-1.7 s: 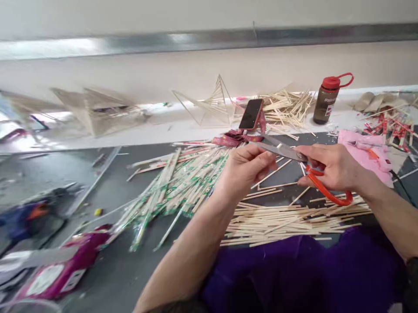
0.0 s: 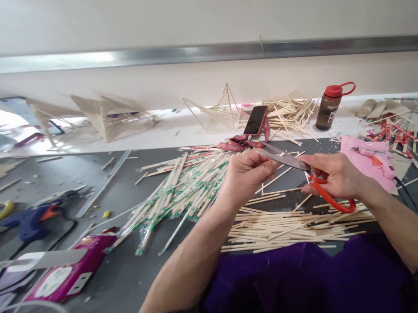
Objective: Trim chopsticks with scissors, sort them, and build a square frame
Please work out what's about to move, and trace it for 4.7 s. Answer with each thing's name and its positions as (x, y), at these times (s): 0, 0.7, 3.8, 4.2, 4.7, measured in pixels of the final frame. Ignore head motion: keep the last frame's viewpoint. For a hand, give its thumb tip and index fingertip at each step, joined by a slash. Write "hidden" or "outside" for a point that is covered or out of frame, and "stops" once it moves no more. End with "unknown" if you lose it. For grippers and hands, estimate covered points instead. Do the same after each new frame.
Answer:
orange-handled scissors: (310, 172) (308, 171) (298, 152) (284, 162) (283, 161)
wooden chopstick: (279, 158) (276, 155) hidden (260, 144) (260, 147)
right hand: (300, 189)/(294, 165) (296, 187)/(293, 165) (283, 171)/(283, 152) (270, 179)/(271, 159) (271, 181)/(270, 154)

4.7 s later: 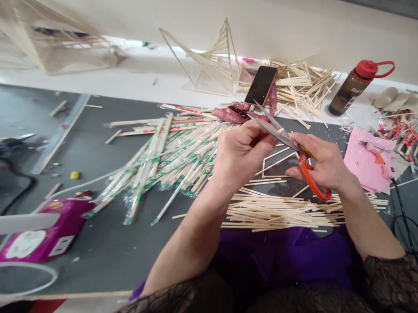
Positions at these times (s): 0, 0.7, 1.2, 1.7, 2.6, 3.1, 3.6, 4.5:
orange-handled scissors: (299, 152) (302, 155) (304, 159) (311, 161) (315, 154) (312, 154) (309, 152) (310, 151)
wooden chopstick: (277, 133) (281, 137) (282, 139) (286, 143) (291, 130) (286, 132) (285, 128) (285, 128)
left hand: (278, 137)/(280, 138) (284, 139)/(284, 143) (294, 147)/(281, 149) (295, 152)/(279, 159) (300, 132)/(289, 142) (295, 136)/(285, 143) (290, 132)/(283, 135) (295, 132)/(285, 135)
right hand: (283, 173)/(284, 141) (285, 177)/(283, 140) (288, 185)/(283, 145) (294, 184)/(290, 147) (298, 175)/(297, 142) (298, 174)/(294, 145) (294, 169)/(294, 142) (296, 171)/(295, 144)

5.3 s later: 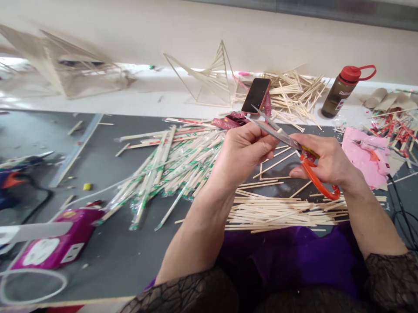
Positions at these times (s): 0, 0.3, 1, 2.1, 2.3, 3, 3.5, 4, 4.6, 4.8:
orange-handled scissors: (300, 151) (300, 154) (302, 153) (302, 155) (301, 155) (300, 152) (301, 152) (306, 156) stops
left hand: (286, 138)/(280, 140) (288, 144)/(276, 145) (284, 138)/(279, 142) (281, 146)/(273, 147) (280, 148)/(273, 148) (282, 135)/(273, 142) (284, 134)/(277, 137) (285, 146)/(272, 149) (279, 145)/(271, 154) (283, 139)/(276, 149)
right hand: (285, 176)/(283, 143) (287, 179)/(283, 145) (288, 174)/(286, 143) (288, 178)/(284, 145) (290, 177)/(285, 146) (290, 171)/(287, 143) (289, 172)/(287, 145) (295, 176)/(289, 146) (295, 178)/(289, 147) (294, 175)/(290, 151)

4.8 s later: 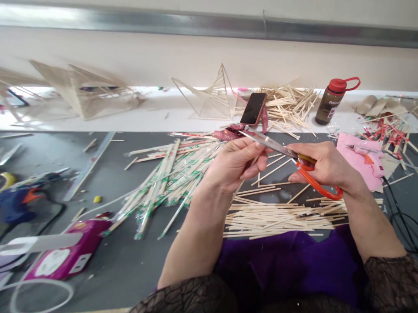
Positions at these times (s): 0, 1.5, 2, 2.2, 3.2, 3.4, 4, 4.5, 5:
orange-handled scissors: (297, 160) (288, 158) (287, 157) (289, 158) (291, 154) (292, 155) (298, 159) (302, 160) (289, 155)
wooden chopstick: (265, 141) (269, 145) (269, 144) (269, 144) (271, 139) (272, 139) (273, 143) (276, 144) (268, 136)
left hand: (272, 147)/(267, 156) (273, 149)/(273, 155) (270, 147)/(273, 151) (270, 147)/(274, 152) (267, 143)/(268, 147) (273, 144)/(268, 153) (280, 153)/(271, 156) (282, 153)/(274, 160) (264, 142)/(267, 144)
right hand: (287, 180)/(282, 158) (275, 185)/(272, 147) (272, 181)/(272, 147) (275, 180)/(273, 148) (276, 177)/(277, 148) (279, 177)/(278, 149) (286, 183)/(279, 152) (288, 184)/(282, 152) (275, 172)/(277, 149)

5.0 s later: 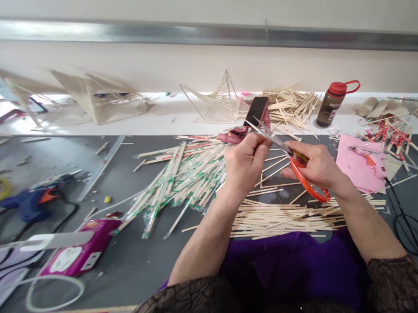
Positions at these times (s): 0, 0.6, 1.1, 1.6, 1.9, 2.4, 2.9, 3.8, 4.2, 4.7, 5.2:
orange-handled scissors: (291, 156) (299, 159) (301, 160) (293, 158) (291, 158) (290, 159) (293, 158) (291, 159) stops
wooden chopstick: (270, 138) (275, 143) (275, 145) (271, 140) (269, 139) (269, 144) (270, 143) (269, 143) (271, 142) (272, 145) (272, 146)
left hand: (266, 144)/(269, 145) (281, 150)/(272, 154) (278, 154)/(275, 162) (276, 142)/(271, 149) (276, 140)/(269, 149) (276, 145)/(272, 149) (276, 144)/(271, 150) (273, 142)/(269, 151) (273, 148)/(269, 149) (275, 149)/(271, 152) (278, 149)/(272, 155)
right hand: (276, 173)/(279, 151) (288, 181)/(284, 158) (292, 183)/(285, 155) (284, 175)/(282, 156) (283, 177)/(279, 154) (283, 176)/(274, 162) (286, 175)/(271, 158) (281, 181)/(274, 156) (276, 180)/(275, 147) (273, 179)/(275, 146) (277, 181)/(275, 149)

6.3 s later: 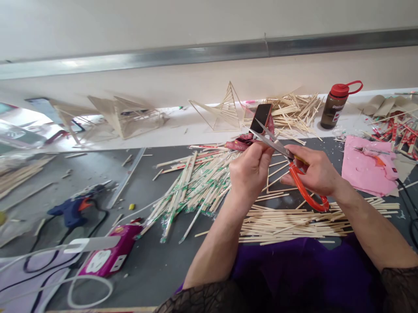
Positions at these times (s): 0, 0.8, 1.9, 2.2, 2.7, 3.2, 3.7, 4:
orange-handled scissors: (291, 160) (295, 161) (330, 126) (328, 127) (320, 134) (317, 136) (316, 137) (313, 139)
wooden chopstick: (272, 143) (273, 152) (275, 168) (276, 170) (279, 168) (279, 164) (264, 130) (270, 135)
wooden chopstick: (277, 169) (277, 169) (277, 169) (277, 169) (277, 169) (292, 159) (279, 133) (287, 145)
left hand: (269, 149)/(272, 153) (279, 151)/(275, 162) unknown
right hand: (276, 179)/(278, 154) (286, 181)/(282, 160) (314, 136)/(312, 125) (312, 137)/(311, 127) (303, 145)/(304, 131) (301, 148)/(300, 132) (300, 150)/(298, 133) (298, 153)/(298, 136)

